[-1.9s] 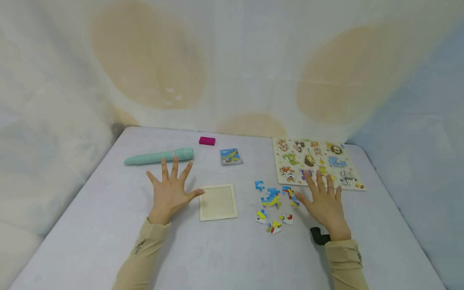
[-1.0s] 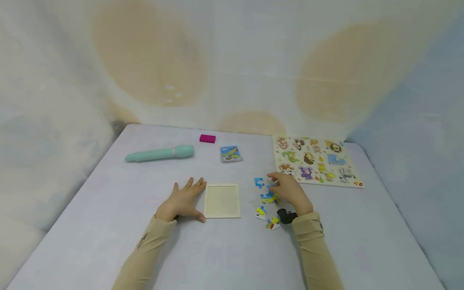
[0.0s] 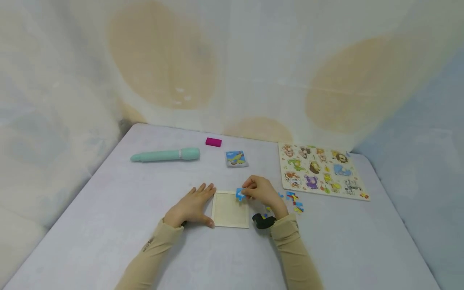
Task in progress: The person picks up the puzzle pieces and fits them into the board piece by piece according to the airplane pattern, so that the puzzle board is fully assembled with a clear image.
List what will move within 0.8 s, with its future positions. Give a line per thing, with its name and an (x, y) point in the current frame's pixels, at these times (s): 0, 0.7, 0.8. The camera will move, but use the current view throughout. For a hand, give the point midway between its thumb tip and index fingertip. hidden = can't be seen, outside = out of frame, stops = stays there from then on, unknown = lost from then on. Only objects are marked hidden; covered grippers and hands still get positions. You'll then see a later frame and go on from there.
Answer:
blue sky corner puzzle piece: (241, 194) (220, 199) (220, 199)
right hand: (244, 190) (223, 194) (223, 194)

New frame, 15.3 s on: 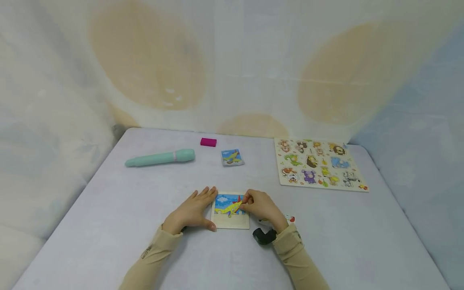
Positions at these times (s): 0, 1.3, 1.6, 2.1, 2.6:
puzzle piece with yellow wing tip: hidden (261, 216) (261, 214) (242, 214) (239, 218)
right hand: (243, 206) (260, 217) (260, 215) (242, 212) (238, 215)

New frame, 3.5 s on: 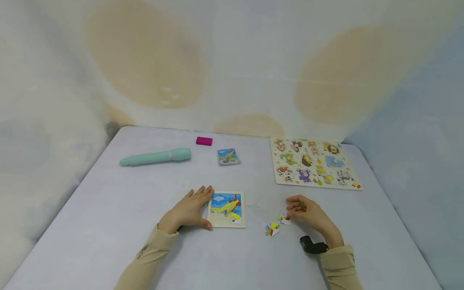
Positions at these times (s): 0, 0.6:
right hand: (287, 207) (283, 217)

